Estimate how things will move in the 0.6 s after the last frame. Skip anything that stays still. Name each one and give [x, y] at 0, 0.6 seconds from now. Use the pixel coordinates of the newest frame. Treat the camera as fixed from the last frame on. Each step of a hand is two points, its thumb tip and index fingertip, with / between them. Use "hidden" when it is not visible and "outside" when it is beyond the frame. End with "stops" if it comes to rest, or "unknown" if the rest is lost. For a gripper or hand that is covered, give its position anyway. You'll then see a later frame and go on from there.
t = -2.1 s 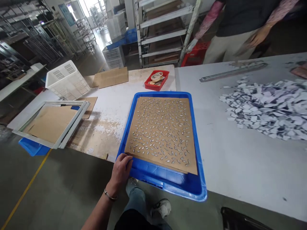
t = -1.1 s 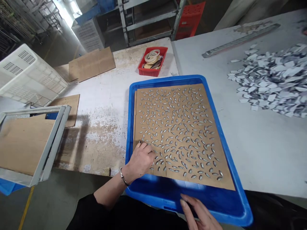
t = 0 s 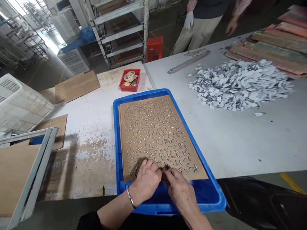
left hand: [157, 173]/[157, 176] [150, 170]/[150, 174]
right hand: [168, 173]/[162, 173] [173, 182]/[169, 176]

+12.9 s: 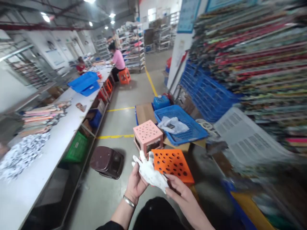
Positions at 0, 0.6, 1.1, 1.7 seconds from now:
white work glove: [151, 173] [110, 176] [71, 194] [69, 176]
left hand: [137, 162]/[146, 159] [98, 176]/[106, 173] [63, 195]/[70, 195] [63, 171]/[68, 178]
right hand: [165, 186]/[163, 177] [116, 175]/[117, 169] [68, 192]/[75, 187] [69, 173]/[71, 172]

